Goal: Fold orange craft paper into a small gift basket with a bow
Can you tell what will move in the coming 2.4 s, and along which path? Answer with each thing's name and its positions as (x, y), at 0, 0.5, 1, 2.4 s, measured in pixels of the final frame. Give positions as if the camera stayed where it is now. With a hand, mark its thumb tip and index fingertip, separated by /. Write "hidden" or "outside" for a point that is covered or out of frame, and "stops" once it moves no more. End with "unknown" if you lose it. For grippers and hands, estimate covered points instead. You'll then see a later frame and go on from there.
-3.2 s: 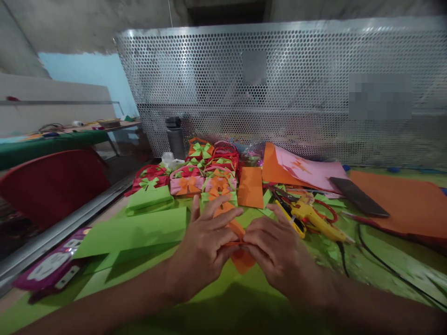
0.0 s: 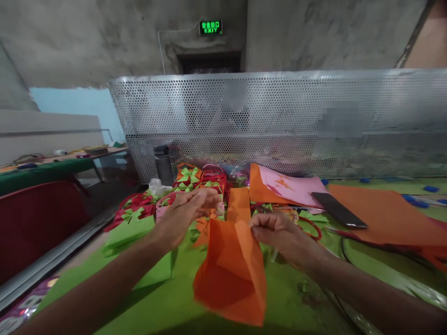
folded orange paper bag: (232, 270) (234, 275) (231, 282) (239, 283)
left hand: (208, 190)/(218, 191) (215, 237)/(224, 239) (217, 239)/(217, 255) (223, 243)/(221, 251)
right hand: (249, 232)/(254, 239) (243, 229)/(247, 241) (242, 239)/(245, 248) (252, 234)/(255, 246)

